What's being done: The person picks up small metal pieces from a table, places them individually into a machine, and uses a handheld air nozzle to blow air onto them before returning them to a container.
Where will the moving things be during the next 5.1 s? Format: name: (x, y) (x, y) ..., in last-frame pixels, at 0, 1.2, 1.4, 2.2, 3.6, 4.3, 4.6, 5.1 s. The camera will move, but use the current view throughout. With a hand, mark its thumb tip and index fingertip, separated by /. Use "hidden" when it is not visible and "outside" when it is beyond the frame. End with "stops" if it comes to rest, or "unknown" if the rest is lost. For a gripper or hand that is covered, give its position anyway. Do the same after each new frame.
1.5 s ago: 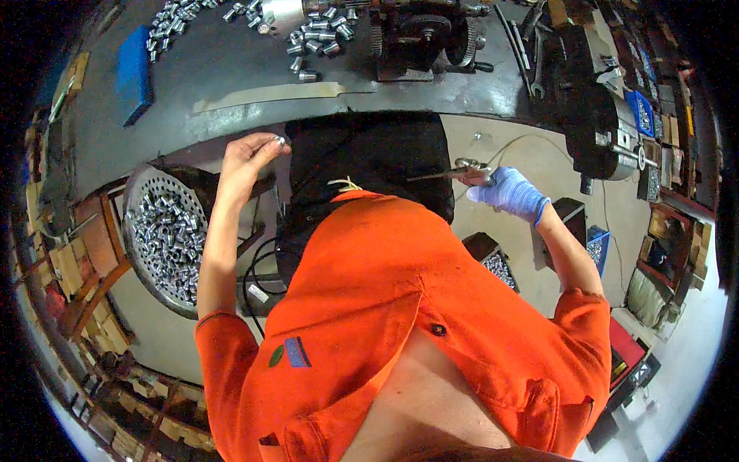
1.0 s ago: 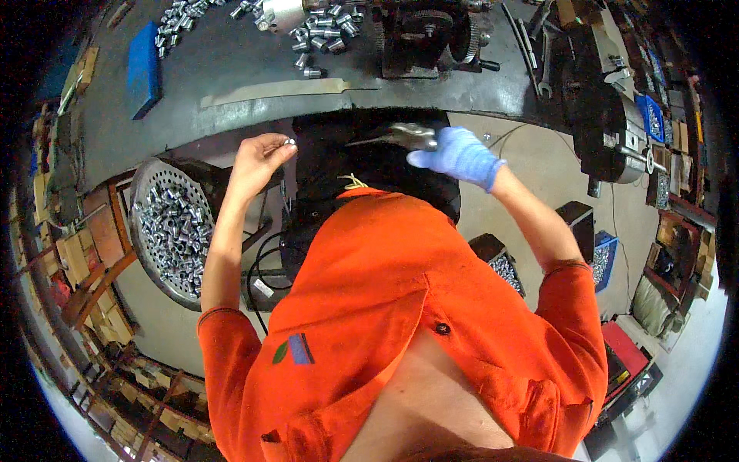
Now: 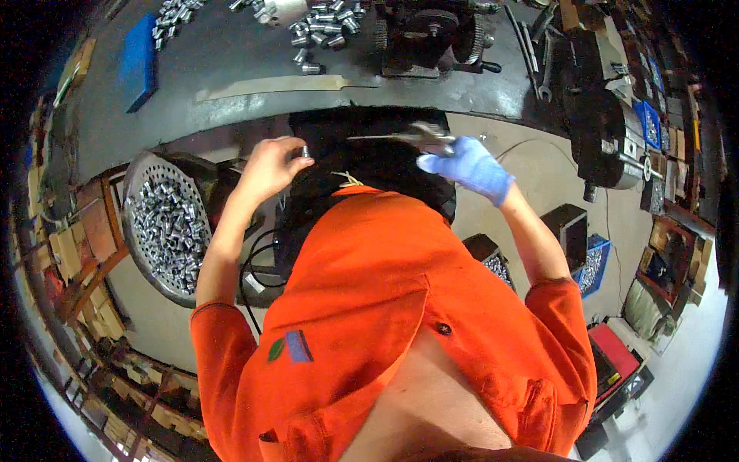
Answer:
metal air blow gun: (425, 139) (466, 169) (464, 179) (455, 179) (374, 158) (398, 136) (352, 155) (345, 144)
small cylindrical metal piece: (305, 151) (305, 156) (305, 157) (315, 159) (278, 151) (288, 148) (273, 104) (278, 5)
left hand: (309, 162)/(301, 146) (311, 166)/(303, 149) (312, 166)/(303, 151) (318, 169)/(312, 153) (284, 159)/(275, 145) (293, 154)/(288, 150) (273, 115)/(276, 99) (268, 12)/(281, 1)
right hand: (423, 162)/(435, 158) (465, 189)/(481, 196) (464, 192)/(474, 194) (456, 200)/(467, 198) (378, 177)/(400, 173) (394, 164)/(393, 139) (362, 180)/(366, 168) (483, 107)/(472, 102)

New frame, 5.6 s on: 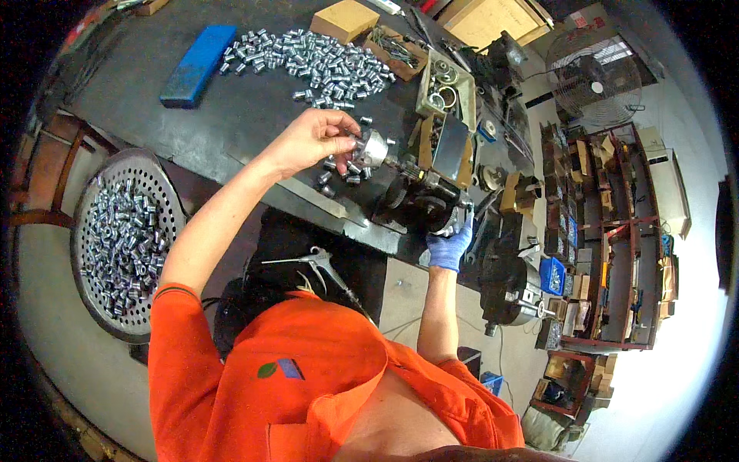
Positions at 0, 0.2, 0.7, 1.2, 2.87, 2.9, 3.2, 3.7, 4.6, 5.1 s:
metal air blow gun: (318, 259) (318, 259) (318, 259) (318, 259) (318, 259) (318, 259) (318, 259) (318, 259) (314, 259) (402, 296)
small cylindrical metal piece: (358, 142) (355, 145) (356, 135) (357, 134) (355, 131) (354, 131) (354, 133) (356, 132) (294, 177) (298, 227)
machine crank with black handle: (448, 230) (452, 238) (475, 240) (484, 198) (492, 214) (490, 218) (484, 236) (489, 197) (445, 235) (445, 235)
left hand: (355, 143)/(359, 139) (353, 147)/(360, 139) (354, 139)/(354, 149) (356, 138)/(356, 144) (356, 124)/(356, 134) (354, 123)/(354, 134) (355, 126)/(352, 136) (357, 125)/(353, 135) (284, 180)/(298, 165) (295, 234)/(300, 219)
right hand: (475, 209)/(458, 204) (483, 224)/(465, 222) (509, 224)/(486, 222) (519, 180)/(503, 180) (530, 209)/(509, 208) (529, 207)/(508, 207) (521, 221)/(502, 220) (523, 181)/(508, 184) (309, 267)/(312, 269) (386, 320)/(379, 315)

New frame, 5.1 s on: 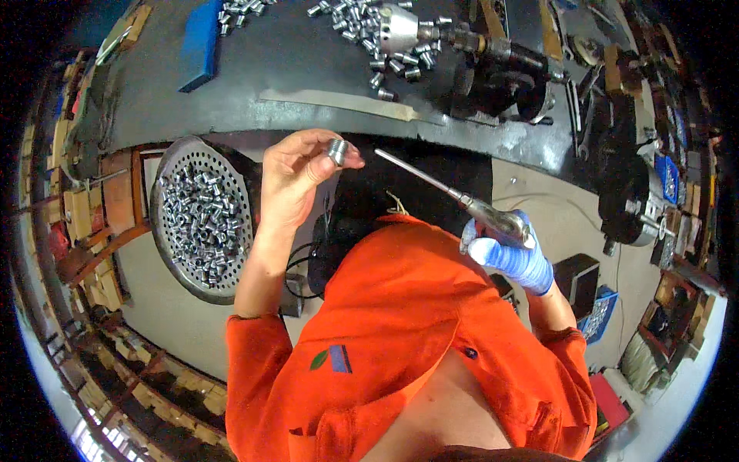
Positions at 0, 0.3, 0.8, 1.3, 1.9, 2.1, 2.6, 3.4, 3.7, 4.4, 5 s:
metal air blow gun: (490, 217) (490, 219) (482, 210) (484, 204) (466, 172) (388, 110) (298, 162) (293, 146) (297, 144) (296, 142) (319, 138)
small cylindrical metal piece: (338, 150) (336, 161) (342, 159) (311, 109) (318, 76) stops
machine crank with black handle: (544, 120) (544, 120) (544, 120) (544, 120) (544, 120) (544, 120) (544, 120) (559, 115) (580, 61) (583, 62) (544, 124)
left hand: (331, 162)/(341, 140) (348, 175)/(338, 147) (331, 161)/(346, 153) (312, 110)/(311, 109) (319, 81)/(309, 61) (349, 161)/(336, 99) (353, 175)/(344, 159) (338, 175)/(331, 154) (339, 172)/(333, 148) (336, 171)/(328, 150) (372, 159)/(352, 139)
right hand: (475, 248)/(470, 238) (469, 251)/(472, 245) (458, 241)/(456, 228) (462, 227)/(454, 209) (445, 209)/(442, 175) (385, 179)/(381, 110) (530, 174)/(510, 159) (571, 90)/(561, 81) (596, 32)/(579, 37) (606, 41)/(587, 39) (406, 183)/(410, 101)

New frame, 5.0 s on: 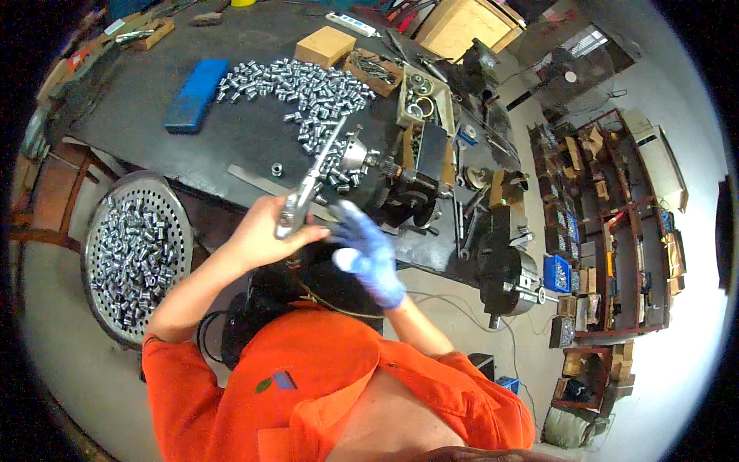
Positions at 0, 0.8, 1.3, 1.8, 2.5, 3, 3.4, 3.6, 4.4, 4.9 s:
metal air blow gun: (296, 208) (327, 270) (328, 264) stops
small cylindrical metal piece: (277, 170) (275, 170) (342, 150) (343, 153) (344, 153) (343, 144) (345, 143) (342, 140) hidden hidden
machine crank with black handle: (433, 231) (433, 231) (447, 229) (448, 238) (450, 198) (467, 178) (448, 233) (451, 203) (442, 223) (442, 228)
left hand: (321, 234)/(308, 219) (284, 175)/(274, 168) (340, 150)/(343, 148) (338, 157)/(344, 146) (340, 158)/(344, 148) (343, 145)/(339, 156) (345, 145)/(343, 153) (335, 141)/(334, 148) (314, 189)/(312, 178) (309, 191)/(317, 179)
right hand: (338, 256)/(348, 204) (335, 284)/(339, 278) (468, 220)/(452, 222) (477, 220)/(456, 221) (461, 179)/(449, 186) (494, 160)/(479, 162) (472, 213)/(455, 212) (458, 177)/(447, 176) (459, 203)/(450, 202) (458, 211)/(445, 208)

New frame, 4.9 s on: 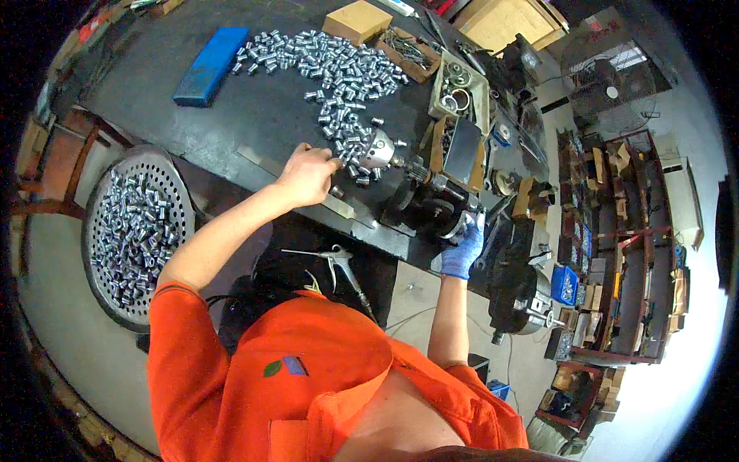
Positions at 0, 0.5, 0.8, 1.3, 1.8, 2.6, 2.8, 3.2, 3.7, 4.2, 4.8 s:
small cylindrical metal piece: (339, 163) (329, 161) (363, 138) (367, 138) (369, 141) (369, 142) (368, 139) (372, 133) (370, 133) (367, 134) (315, 143)
machine crank with black handle: (462, 234) (463, 234) (463, 232) (462, 245) (470, 247) (484, 246) (503, 213) (475, 204) (465, 242) (500, 205) (486, 195)
left hand: (324, 178)/(334, 165) (328, 169)/(329, 156) (357, 139)/(364, 133) (365, 140)/(371, 135) (369, 141)/(371, 140) (367, 142)/(371, 142) (367, 141)/(367, 142) (372, 134)/(367, 137) (370, 132)/(368, 138) (368, 128)/(365, 135) (313, 133)/(313, 136)
right hand: (481, 218)/(468, 212) (473, 223)/(476, 208) (482, 220)/(474, 210) (488, 225)/(475, 227) (498, 229)/(478, 232) (517, 227)/(495, 229) (533, 197)/(512, 200) (485, 187)/(472, 187) (484, 223)/(473, 227) (533, 189)/(517, 191) (500, 170)/(493, 177)

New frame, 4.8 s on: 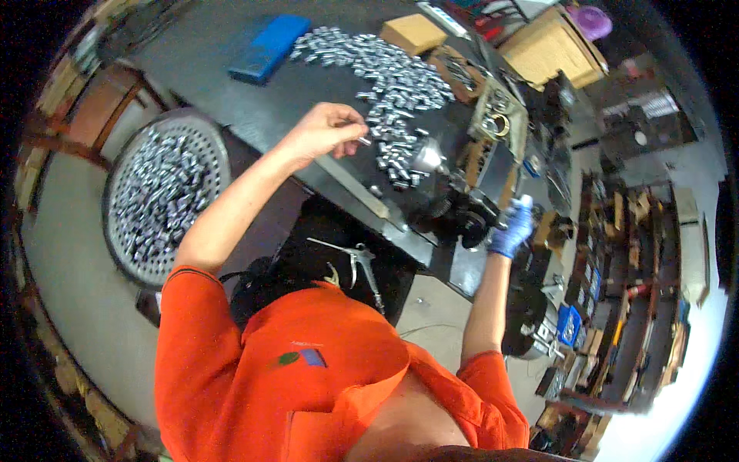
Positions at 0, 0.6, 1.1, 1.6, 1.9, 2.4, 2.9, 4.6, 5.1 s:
small cylindrical metal piece: (375, 191) (375, 191) (392, 187) (416, 144) (418, 144) (414, 144) (416, 148) hidden hidden
machine crank with black handle: (512, 219) (487, 268) (482, 256) (484, 255) (484, 257) (528, 235) (483, 251) (487, 245) (484, 251)
left hand: (365, 129)/(364, 133) (228, 137)/(223, 132) (383, 197)/(381, 190) (410, 142)/(414, 141) (413, 146)/(417, 145) (408, 148)/(412, 143) (410, 151)/(415, 145) (297, 150)/(293, 136) (377, 171)/(382, 161)
right hand: (528, 198)/(520, 203) (515, 256)/(500, 255) (502, 241)/(496, 237) (505, 240)/(496, 234) (507, 242)/(496, 241) (564, 223)/(545, 220) (502, 236)/(494, 223) (508, 230)/(501, 226) (504, 237)/(497, 233)

